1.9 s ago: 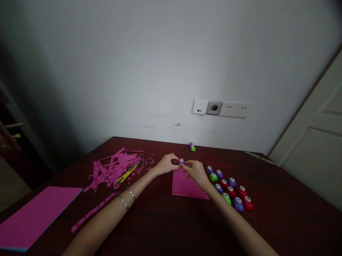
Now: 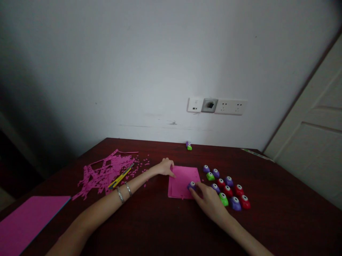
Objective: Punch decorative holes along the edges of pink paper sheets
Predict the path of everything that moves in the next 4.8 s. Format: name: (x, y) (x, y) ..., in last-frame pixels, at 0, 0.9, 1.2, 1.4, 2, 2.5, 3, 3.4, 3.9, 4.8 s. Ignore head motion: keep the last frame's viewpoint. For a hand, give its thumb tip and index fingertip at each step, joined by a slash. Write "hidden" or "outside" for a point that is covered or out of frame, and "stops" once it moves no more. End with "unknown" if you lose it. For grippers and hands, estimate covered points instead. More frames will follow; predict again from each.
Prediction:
pink paper sheet with punched edges: (184, 181) (185, 167) (185, 165) (185, 165) (186, 167) (188, 168) (188, 171) (187, 168) (188, 169) (187, 163)
left hand: (175, 178)/(172, 170) (173, 165)/(171, 165) (174, 162)/(173, 162) (173, 162)/(173, 162) (175, 164)/(174, 164) (176, 165)/(175, 165) (178, 168)/(177, 168) (176, 165)/(176, 165) (177, 165)/(177, 165) (175, 162)/(175, 162)
right hand: (192, 188)/(194, 193) (193, 190)/(193, 193) (193, 188)/(196, 192) (194, 187)/(199, 193) (195, 185)/(203, 193) (194, 187)/(201, 195) (192, 191)/(198, 196) (193, 188)/(198, 193) (193, 190)/(198, 194) (194, 186)/(200, 192)

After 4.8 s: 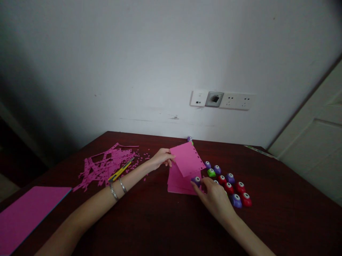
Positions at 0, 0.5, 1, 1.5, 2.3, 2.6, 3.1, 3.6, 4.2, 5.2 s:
purple craft punch: (196, 181) (197, 180) (195, 183) (191, 186) (196, 177) (196, 179) (194, 180) (188, 181) (185, 181) (183, 182)
pink paper sheet with punched edges: (188, 159) (189, 162) (190, 164) (190, 167) (191, 159) (191, 159) (192, 160) (190, 164) (189, 168) (188, 170)
left hand: (176, 158)/(175, 157) (177, 159)/(176, 159) (178, 161)/(177, 161) (178, 163)/(178, 163) (179, 158)/(177, 158) (178, 158)/(177, 157) (180, 159)/(178, 159) (179, 162)/(178, 162) (178, 165)/(178, 166) (179, 166)/(176, 167)
right hand: (194, 182)/(200, 188) (195, 181)/(202, 189) (194, 183)/(201, 190) (190, 187)/(196, 192) (198, 181)/(198, 179) (198, 182)/(198, 179) (195, 184)/(197, 182) (188, 183)/(193, 188) (184, 182)/(189, 187) (184, 187)/(188, 186)

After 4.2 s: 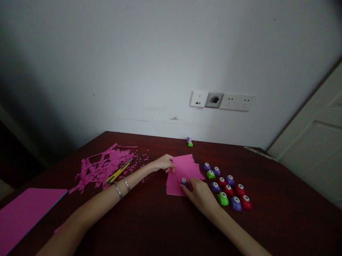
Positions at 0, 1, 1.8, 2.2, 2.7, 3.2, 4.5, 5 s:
left hand: (177, 167)/(178, 168) (178, 167)/(176, 168) (176, 162)/(176, 158) (181, 161)/(173, 167) (186, 175)/(176, 182) (187, 180)/(176, 186) (180, 176)/(178, 175) (181, 178)/(179, 175)
right hand: (183, 184)/(188, 189) (184, 189)/(187, 189) (183, 190)/(183, 183) (186, 174)/(194, 186) (180, 177)/(189, 190) (179, 179)/(189, 189) (180, 176)/(188, 186) (180, 184)/(185, 188)

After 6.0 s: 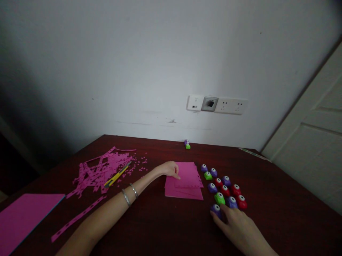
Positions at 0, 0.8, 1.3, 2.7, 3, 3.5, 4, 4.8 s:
pink paper sheet with punched edges: (188, 176) (188, 175) (187, 175) (187, 176) (187, 175) (183, 162) (180, 165) (183, 176)
left hand: (180, 180)/(176, 177) (180, 180)/(176, 176) (173, 161)/(172, 162) (186, 166)/(184, 163) (185, 163)/(185, 162) (176, 150)/(174, 151) (171, 161)/(168, 161) (168, 169)/(167, 165)
right hand: (215, 211)/(219, 218) (187, 201)/(182, 191) (187, 197)/(182, 191) (188, 195)/(183, 196) (188, 195)/(183, 196) (205, 173)/(202, 174) (201, 163)/(198, 160) (187, 147)/(188, 145)

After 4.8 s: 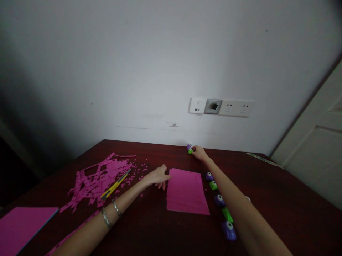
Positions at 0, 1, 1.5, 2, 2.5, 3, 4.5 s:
pink paper sheet with punched edges: (186, 186) (186, 187) (186, 188) (186, 188) (185, 187) (185, 187) (182, 175)
green craft punch: (191, 151) hidden hidden hidden (189, 191) (197, 203) (209, 195)
left hand: (170, 178)/(168, 173) (168, 175)/(168, 176) (168, 176)/(168, 177) (171, 175)/(169, 171) (173, 177)/(170, 171) (173, 177)/(170, 171) (171, 167)/(169, 169)

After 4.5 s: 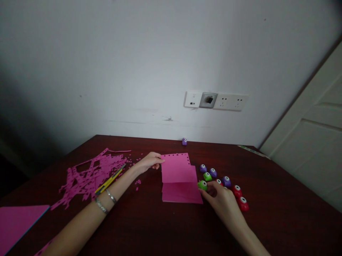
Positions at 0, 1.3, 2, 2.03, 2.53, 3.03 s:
pink paper sheet with punched edges: (177, 169) (178, 173) (179, 180) (179, 180) (182, 177) (182, 177)
green craft punch: (203, 186) (196, 189) (192, 193) stops
left hand: (166, 161)/(164, 163) (167, 166)/(165, 167) (167, 172)/(164, 173) (167, 172)/(164, 172) (181, 192)/(181, 171) (179, 199)/(182, 174)
right hand: (202, 188)/(205, 190) (196, 190)/(200, 194) (191, 194)/(197, 197) (191, 195)/(197, 196) (197, 201)/(196, 196) (197, 200)/(196, 200)

